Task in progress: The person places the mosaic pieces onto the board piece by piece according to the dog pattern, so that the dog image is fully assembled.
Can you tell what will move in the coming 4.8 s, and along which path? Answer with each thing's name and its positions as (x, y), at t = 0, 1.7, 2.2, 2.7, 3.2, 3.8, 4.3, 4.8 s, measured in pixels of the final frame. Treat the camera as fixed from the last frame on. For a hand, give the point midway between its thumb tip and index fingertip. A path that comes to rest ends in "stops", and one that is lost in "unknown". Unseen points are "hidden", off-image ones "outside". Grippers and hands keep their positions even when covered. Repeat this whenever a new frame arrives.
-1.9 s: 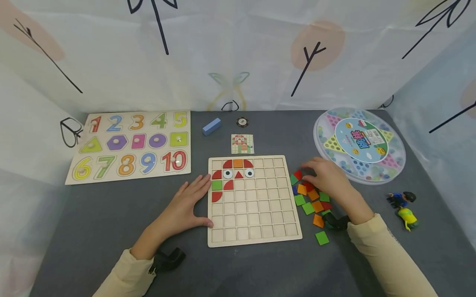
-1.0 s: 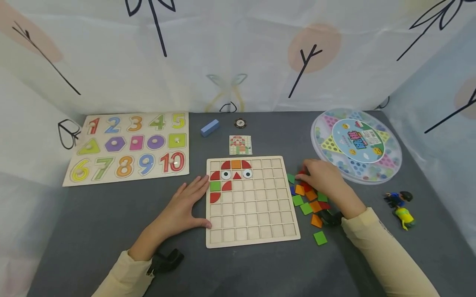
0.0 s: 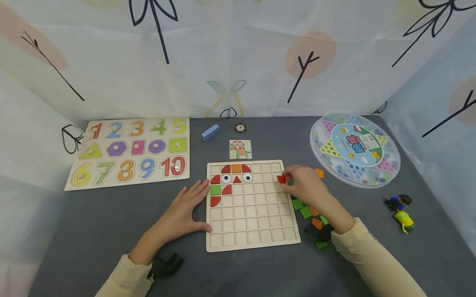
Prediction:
red quarter-circle tile: (282, 179) (227, 200) stops
red quarter-circle tile: hidden hidden (313, 186) (309, 186) (297, 173) (290, 172) (250, 187) (248, 187)
right hand: (277, 183) (280, 179) (302, 193) (298, 191) (290, 177) (280, 176) (242, 189) (242, 189)

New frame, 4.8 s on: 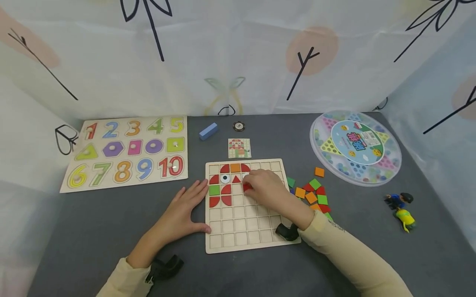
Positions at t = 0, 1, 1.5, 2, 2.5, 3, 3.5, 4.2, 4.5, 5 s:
red quarter-circle tile: (308, 187) (308, 187) (305, 181) (301, 179) (260, 196) (248, 198) stops
orange square tile: (319, 172) (319, 172) (319, 172) (319, 172) (319, 172) (319, 172) (319, 172) (318, 171) (304, 170) (238, 199)
right hand: (241, 189) (305, 188) (304, 184) (295, 182) (257, 197) (243, 200) (251, 194) (313, 172) (297, 175) (233, 201)

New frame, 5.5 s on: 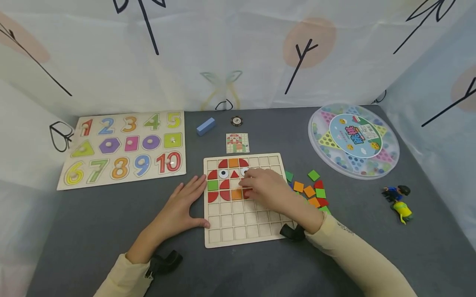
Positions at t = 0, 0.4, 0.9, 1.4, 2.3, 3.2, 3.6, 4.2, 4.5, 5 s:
green square tile: (314, 175) (314, 175) (307, 174) (241, 206) stops
green square tile: (296, 196) (296, 196) (296, 196) (296, 196) hidden (292, 199) (241, 219) stops
green square tile: (305, 205) (305, 205) (305, 205) (305, 205) (305, 205) (305, 205) (305, 205) (305, 205) (306, 208) (294, 210)
right hand: (240, 192) (298, 178) (301, 176) (235, 207) (272, 195) (287, 202) (237, 221) (256, 214) (299, 210) (287, 214)

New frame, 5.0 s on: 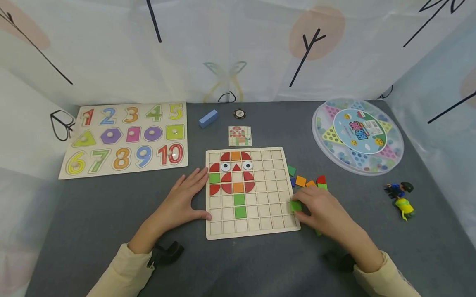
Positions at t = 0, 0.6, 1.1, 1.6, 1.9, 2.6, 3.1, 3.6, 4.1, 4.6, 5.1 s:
green square tile: (296, 205) (241, 226) stops
orange square tile: (300, 181) (300, 181) (300, 181) (300, 181) (301, 179) (251, 199) stops
orange square tile: (311, 184) (311, 184) (311, 184) (311, 184) (311, 184) (311, 184) (311, 184) (312, 185) (281, 192) (252, 211) (253, 211)
right hand: (289, 209) (236, 230) (241, 220) (297, 180) (294, 182) (245, 200) (296, 184) (306, 188) (273, 192) (245, 212) (260, 205)

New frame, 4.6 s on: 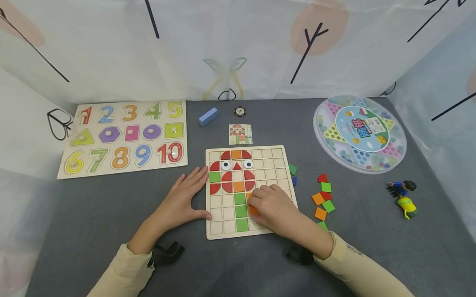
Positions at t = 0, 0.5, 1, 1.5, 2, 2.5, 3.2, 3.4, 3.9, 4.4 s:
orange square tile: (318, 199) (318, 199) (317, 198) (293, 195) (265, 197) stops
orange square tile: (321, 214) (321, 214) (321, 214) hidden hidden hidden (320, 213) (316, 212) (269, 210) (264, 212)
right hand: (246, 212) (261, 205) (311, 200) (285, 198) (257, 202) (281, 204) (314, 216) (309, 214) (262, 212) (259, 213)

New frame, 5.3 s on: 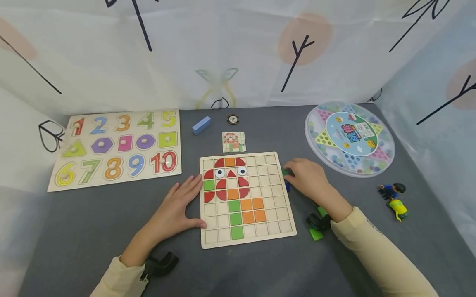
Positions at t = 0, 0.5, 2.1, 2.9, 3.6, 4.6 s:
dark green quarter-circle tile: (286, 172) (294, 173) (270, 201) stops
green square tile: (319, 191) (319, 191) (319, 191) (319, 191) (301, 197) (271, 213)
right hand: (280, 174) (287, 175) (263, 203) (318, 193) (301, 201) (295, 226)

